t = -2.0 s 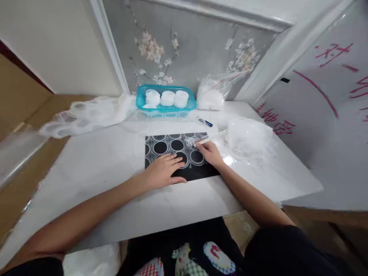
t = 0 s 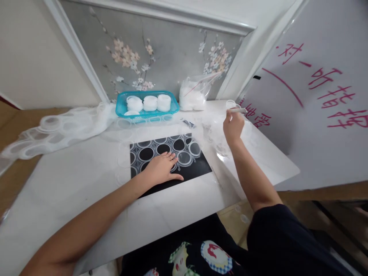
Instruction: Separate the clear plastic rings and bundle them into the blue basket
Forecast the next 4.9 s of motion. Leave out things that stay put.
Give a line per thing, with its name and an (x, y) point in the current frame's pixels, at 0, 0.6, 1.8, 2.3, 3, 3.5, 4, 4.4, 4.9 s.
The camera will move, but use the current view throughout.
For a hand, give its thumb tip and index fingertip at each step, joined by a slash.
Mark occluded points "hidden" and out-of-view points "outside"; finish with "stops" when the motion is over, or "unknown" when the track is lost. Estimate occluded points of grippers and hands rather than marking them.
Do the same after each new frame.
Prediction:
white-handled craft knife: (236, 110) (199, 153) (211, 150) (209, 151) (223, 103) (138, 154) (146, 158) (151, 131) (147, 161)
left hand: (182, 178)/(177, 158) (178, 187)/(183, 164) (201, 184)/(198, 163) (200, 187)/(196, 162) (179, 206)/(176, 172) (156, 203)/(152, 172) (160, 203)/(151, 174) (161, 212)/(153, 176) (167, 223)/(155, 190)
right hand: (227, 112)/(223, 114) (189, 158)/(185, 161) (203, 152)/(200, 155) (203, 156)/(199, 157) (210, 114)/(208, 114) (132, 162)/(132, 165) (135, 169)/(133, 173) (137, 135)/(133, 138) (135, 176)/(136, 180)

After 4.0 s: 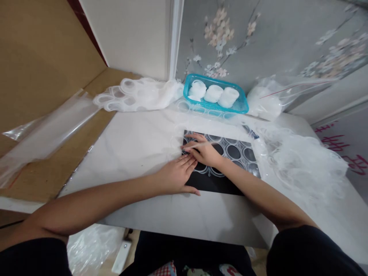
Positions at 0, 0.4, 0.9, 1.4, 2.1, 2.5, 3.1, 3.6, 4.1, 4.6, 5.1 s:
white-handled craft knife: (200, 146) (222, 121) (205, 151) (204, 152) (200, 177) (224, 137) (222, 143) (220, 147) (240, 140) (225, 164) (224, 171)
left hand: (201, 197)/(195, 162) (200, 205)/(198, 166) (203, 219)/(196, 180) (203, 218)/(197, 180) (209, 206)/(195, 185) (206, 203)/(198, 181) (202, 190)/(195, 162) (201, 190)/(196, 162) (199, 196)/(197, 165) (202, 207)/(200, 178) (206, 206)/(200, 178)
right hand: (186, 152)/(182, 155) (205, 119)/(197, 120) (189, 160)/(186, 163) (189, 164)/(185, 167) (188, 159)/(184, 161) (203, 141)/(201, 144) (203, 149)/(200, 151) (202, 154)/(197, 154) (221, 137)/(217, 141) (206, 168)/(201, 169) (203, 174)/(197, 174)

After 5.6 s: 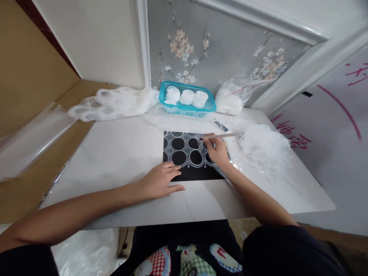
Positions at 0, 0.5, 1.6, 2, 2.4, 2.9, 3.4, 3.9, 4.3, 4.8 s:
white-handled craft knife: (220, 136) (222, 138) (209, 138) (199, 150) (241, 117) (217, 157) (201, 172) (221, 142) stops
left hand: (186, 190)/(182, 175) (200, 150)/(200, 145) (191, 165)/(191, 153) (193, 170)/(191, 154) (193, 173)/(192, 156) (198, 193)/(195, 170) (200, 195)/(198, 174) (208, 172)/(208, 161) (207, 169)/(207, 155) (207, 172)/(205, 155)
right hand: (204, 136)/(203, 140) (211, 145)/(209, 146) (196, 144)/(193, 145) (194, 151)/(189, 153) (234, 119)/(225, 119) (202, 163)/(200, 165) (201, 161)/(196, 161) (213, 146)/(211, 148) (213, 145)/(210, 147) (212, 147)/(208, 147)

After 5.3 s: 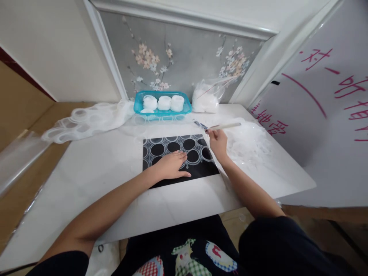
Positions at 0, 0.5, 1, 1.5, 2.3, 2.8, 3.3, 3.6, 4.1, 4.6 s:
white-handled craft knife: (224, 126) (239, 125) (231, 123) (225, 126) (221, 128) (216, 136) (211, 135) (203, 144) (204, 153) (213, 147)
bunch of clear plastic rings: hidden hidden (215, 131) (219, 130) (208, 140) (199, 147) (165, 104) (181, 164) (175, 188) (178, 182)
left hand: (189, 175)/(188, 158) (188, 173)/(188, 157) (197, 155)/(195, 151) (204, 141)/(205, 142) (206, 137)/(206, 133) (197, 149)/(209, 141) (172, 101)/(172, 99) (192, 147)/(190, 147) (191, 179)/(192, 171) (192, 175)/(193, 174)
right hand: (211, 128)/(209, 129) (219, 124)/(224, 128) (217, 123)/(221, 125) (225, 123)/(228, 124) (214, 133)/(213, 132) (210, 149)/(206, 149) (196, 143)/(196, 143) (193, 156)/(192, 158) (197, 156)/(195, 160) (209, 142)/(206, 143)

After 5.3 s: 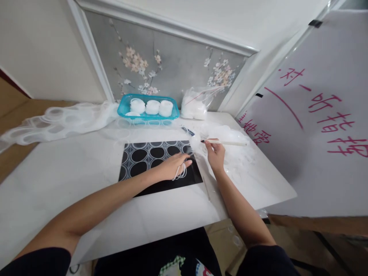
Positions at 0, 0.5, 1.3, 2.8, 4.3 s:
white-handled craft knife: (224, 143) (198, 150) (227, 136) (225, 126) (178, 131)
bunch of clear plastic rings: (180, 171) (181, 185) (183, 181) (185, 187) (115, 157)
left hand: (190, 164)/(191, 159) (192, 171)/(190, 162) (188, 170)/(188, 165) (191, 172)/(189, 177) (141, 135)/(143, 138)
right hand: (207, 140)/(203, 143) (189, 152)/(187, 156) (214, 134)/(210, 135) (210, 131)/(208, 132) (142, 161)/(145, 165)

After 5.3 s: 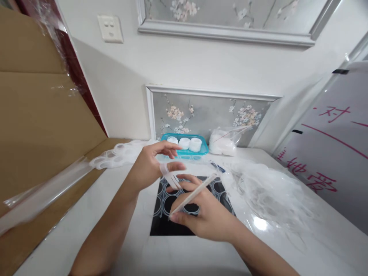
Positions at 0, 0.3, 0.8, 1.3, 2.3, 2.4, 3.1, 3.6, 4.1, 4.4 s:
white-handled craft knife: (193, 195) (229, 181) (243, 178) (232, 171) (233, 199) (235, 197) (291, 171) (285, 169) (296, 166) (296, 167)
bunch of clear plastic rings: (170, 176) (176, 181) (180, 181) (197, 187) (204, 174) (205, 175) (208, 173) (209, 178) stops
left hand: (188, 164)/(182, 149) (189, 205)/(189, 138) (189, 210)/(196, 146) (201, 187)/(204, 172) (219, 195)/(214, 189) (217, 193)/(214, 189) (201, 193)/(201, 194) (206, 204)/(199, 205) (204, 206)/(191, 209) (205, 207)/(192, 209)
right hand: (170, 216)/(172, 219) (225, 204)/(223, 204) (260, 184)/(245, 189) (242, 172)/(234, 174) (208, 234)/(204, 225) (213, 232)/(213, 220) (297, 164)/(280, 176) (284, 160)/(268, 174) (301, 159)/(279, 178) (299, 162)/(281, 179)

